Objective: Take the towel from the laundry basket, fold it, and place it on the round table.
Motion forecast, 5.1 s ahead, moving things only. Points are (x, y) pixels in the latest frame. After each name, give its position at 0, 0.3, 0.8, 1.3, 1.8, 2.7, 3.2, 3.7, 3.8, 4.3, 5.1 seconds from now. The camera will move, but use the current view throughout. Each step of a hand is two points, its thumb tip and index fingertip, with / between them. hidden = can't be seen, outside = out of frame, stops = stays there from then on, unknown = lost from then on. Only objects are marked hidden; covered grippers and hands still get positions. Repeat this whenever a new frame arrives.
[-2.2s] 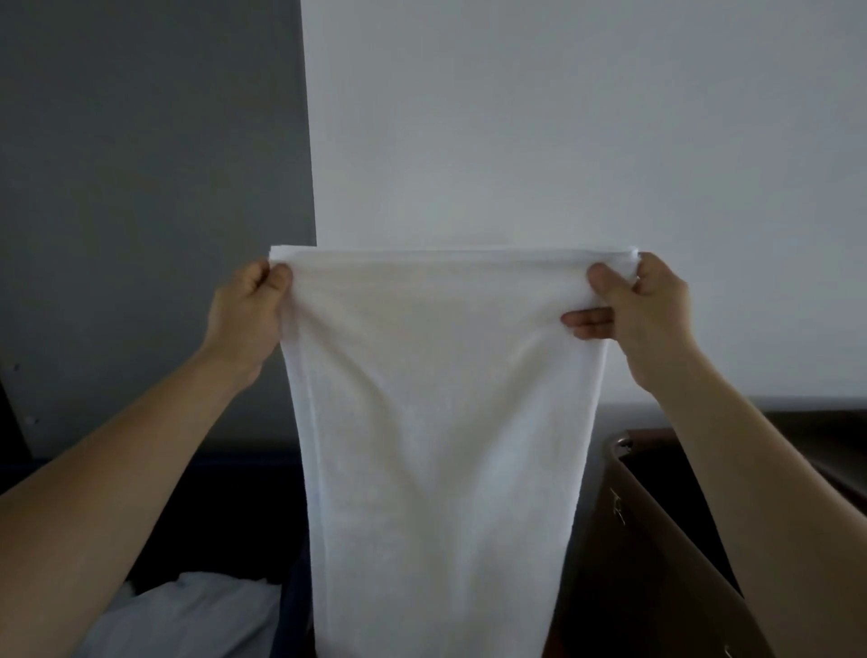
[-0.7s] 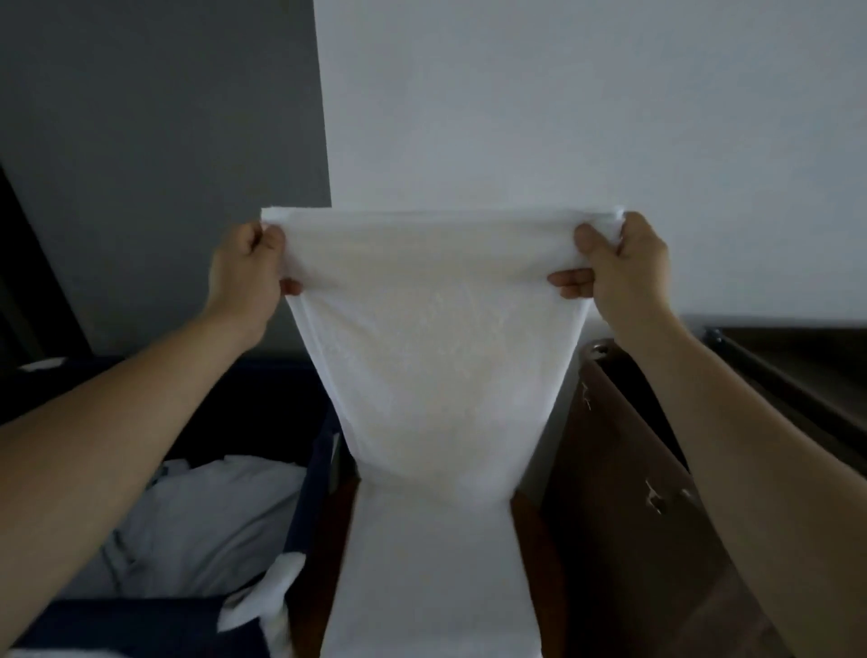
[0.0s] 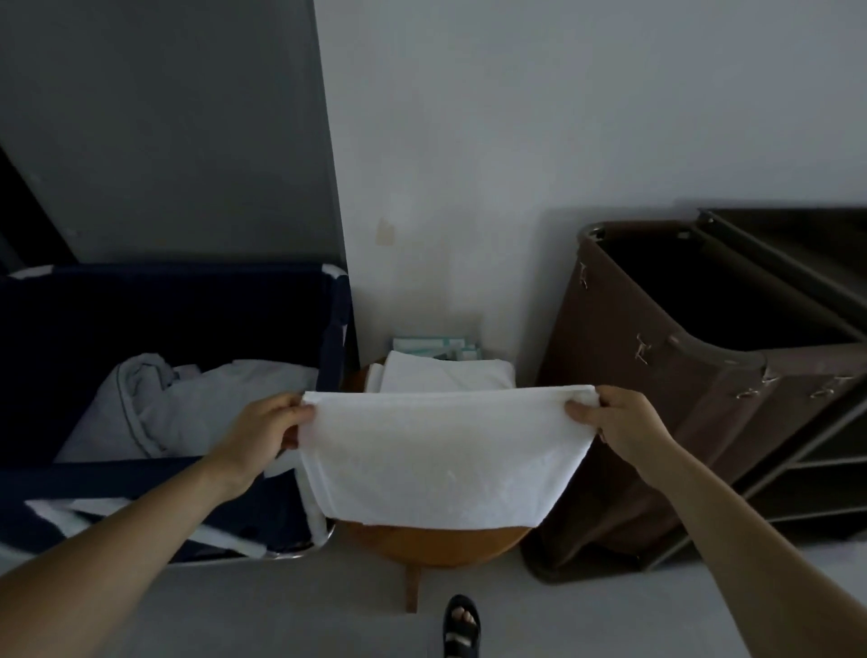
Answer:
white towel: (444, 459) (448, 412) (448, 432) (446, 425) (447, 430) (446, 424) (448, 428) (446, 424) (447, 421) (449, 416) (452, 424)
stack of folded white towels: (444, 374) (444, 374) (444, 374) (444, 374) (444, 374) (444, 374) (444, 374) (444, 374) (444, 374) (444, 374) (374, 387)
left hand: (308, 406)/(323, 415) (352, 337)/(358, 350) (392, 367)/(385, 372) (395, 366)/(386, 363) (375, 438)/(358, 446) (373, 445)/(361, 465) (382, 444)/(354, 442) (384, 446)/(358, 468) (382, 448)/(358, 467) (368, 435)/(366, 471) (389, 417)/(380, 438)
right hand: (564, 405)/(570, 411) (544, 358)/(542, 356) (514, 386)/(512, 392) (513, 381)/(518, 386) (505, 441)/(519, 452) (527, 445)/(533, 455) (522, 442)/(532, 461) (490, 432)/(488, 445) (494, 436)/(489, 439) (506, 428)/(506, 429) (507, 431)/(506, 443)

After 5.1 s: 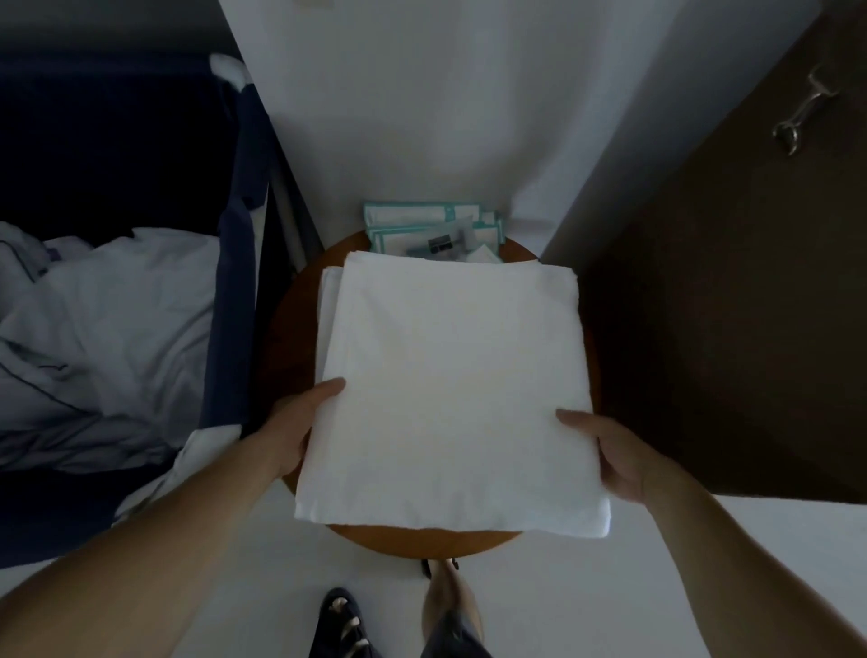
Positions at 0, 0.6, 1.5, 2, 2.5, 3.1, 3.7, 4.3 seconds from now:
white towel: (455, 391) (443, 374) (440, 378) (438, 379) (437, 383) (440, 380) (446, 342) (446, 342)
stack of folded white towels: (329, 312) (295, 293) (301, 327) (303, 326) (306, 288) (312, 281) (298, 333) (298, 333)
left hand: (352, 381)/(343, 397) (333, 346)/(331, 328) (319, 396)/(312, 412) (334, 368)/(311, 380) (344, 297)/(324, 301) (348, 328)/(304, 292) (385, 466)/(369, 413) (362, 430)/(344, 362)
right hand: (548, 421)/(539, 419) (527, 332)/(544, 299) (558, 388)/(573, 411) (538, 397)/(563, 408) (511, 300)/(525, 300) (526, 310)/(557, 291) (476, 462)/(499, 406) (436, 440)/(464, 373)

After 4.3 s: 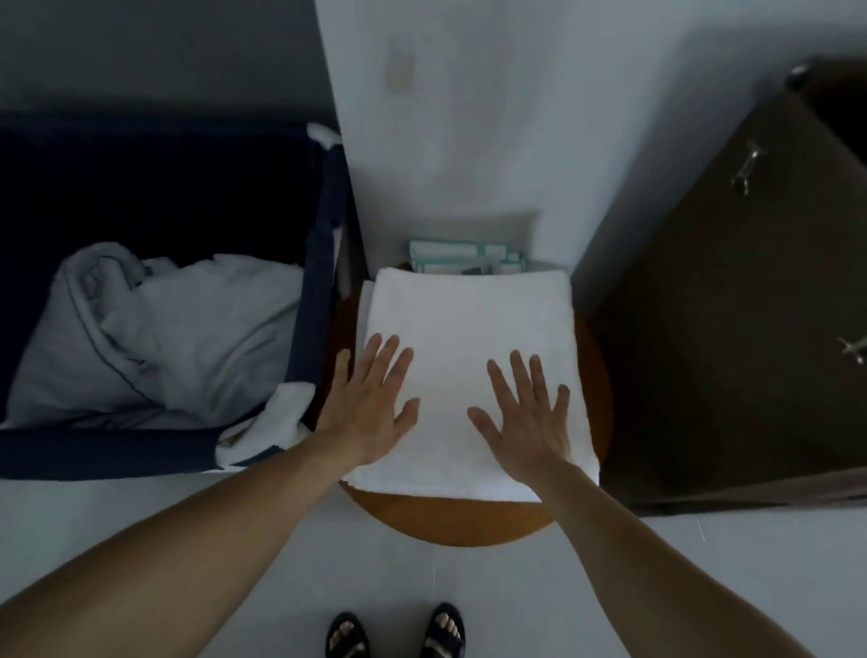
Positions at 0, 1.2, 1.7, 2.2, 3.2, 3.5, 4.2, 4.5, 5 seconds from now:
white towel: (219, 336) (219, 336) (220, 305) (203, 291) (153, 245) (103, 166) outside outside hidden
left hand: (416, 394)/(403, 344) (178, 315)/(173, 302) (208, 324)/(190, 292) (222, 355)/(218, 327) (188, 246)/(188, 237) (148, 116)/(160, 105) (255, 147)/(261, 67) (286, 110)/(294, 96) outside
right hand: (474, 405)/(498, 356) (219, 336)/(238, 290) (247, 318)/(255, 298) (216, 307)/(222, 288) (152, 286)/(206, 246) (181, 206)/(197, 177) outside outside unknown

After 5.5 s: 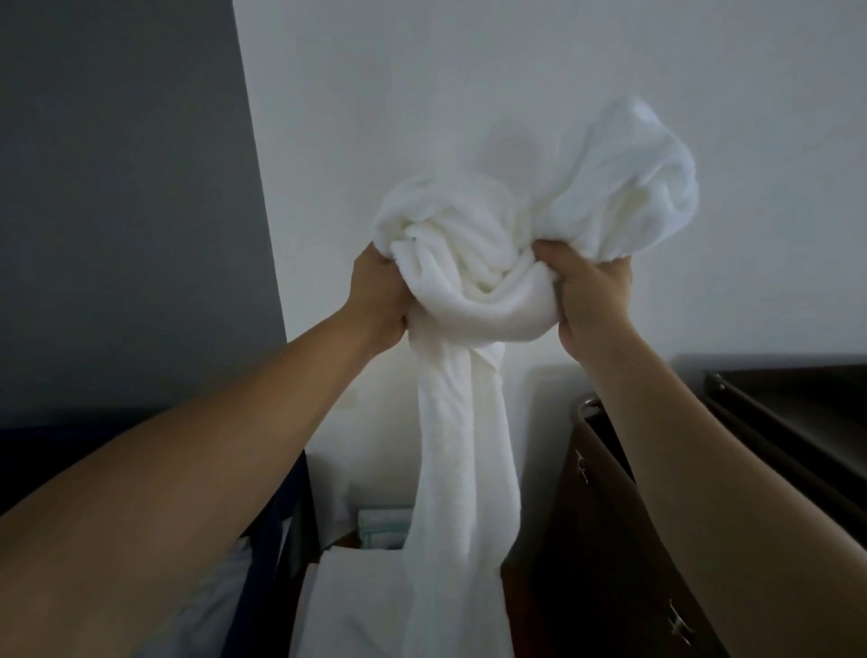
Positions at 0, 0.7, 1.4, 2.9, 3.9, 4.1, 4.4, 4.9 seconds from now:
white towel: (467, 319) (415, 621) (390, 588) (419, 574) (397, 554) (392, 567) (437, 516) (420, 562)
left hand: (434, 252)/(435, 246) (396, 482)/(406, 496) (339, 467)/(349, 463) (414, 427)/(431, 425) (402, 370)/(390, 398) (419, 381)/(412, 406) (373, 429)/(366, 451) (434, 385)/(426, 405)
right hand: (535, 251)/(578, 229) (386, 570)/(432, 506) (436, 477)/(450, 445) (494, 408)/(469, 398) (448, 375)/(443, 358) (413, 411)/(413, 422) (540, 260)/(542, 283) (435, 407)/(430, 419)

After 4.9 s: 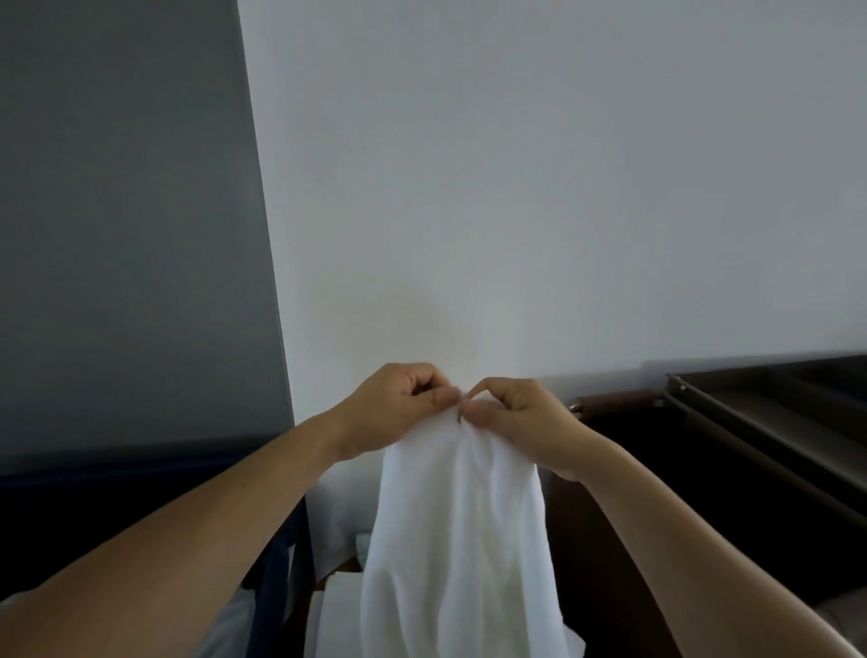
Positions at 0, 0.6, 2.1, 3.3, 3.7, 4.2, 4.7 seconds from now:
white towel: (461, 543) (468, 506) (455, 515) (438, 548) (455, 548) (452, 573) (450, 576)
left hand: (459, 390)/(451, 408) (410, 355)/(396, 382) (395, 431)/(390, 446) (421, 421)/(417, 432) (398, 409)/(408, 419) (425, 419)/(432, 445) (422, 436)/(421, 455)
right hand: (461, 409)/(458, 419) (501, 348)/(496, 346) (519, 333)/(510, 339) (432, 429)/(428, 438) (468, 385)/(471, 409) (452, 435)/(422, 428) (460, 446)/(437, 432)

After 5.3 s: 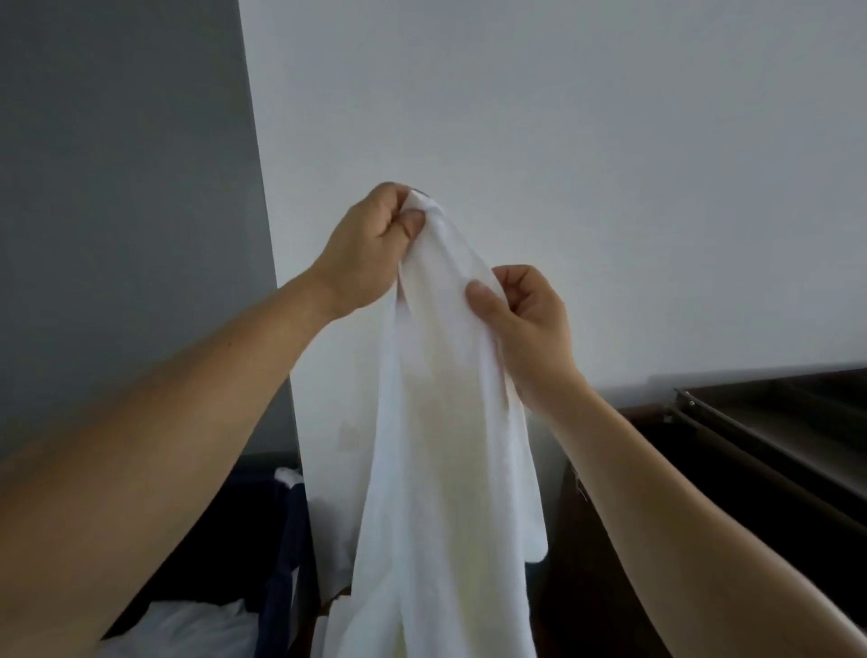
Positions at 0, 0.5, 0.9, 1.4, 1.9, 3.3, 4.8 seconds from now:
white towel: (447, 461) (446, 450) (445, 505) (421, 520) (423, 520) (418, 536) (429, 560)
left hand: (413, 209)/(424, 214) (424, 205)/(437, 215) (441, 292)/(451, 302) (383, 300)/(388, 309) (369, 279)/(373, 292) (363, 333)/(358, 343) (362, 357)/(366, 363)
right hand: (470, 286)/(483, 288) (498, 292)/(500, 271) (452, 395)/(465, 389) (471, 448)/(485, 474) (503, 482)/(511, 489) (484, 386)/(492, 398) (529, 481)/(527, 491)

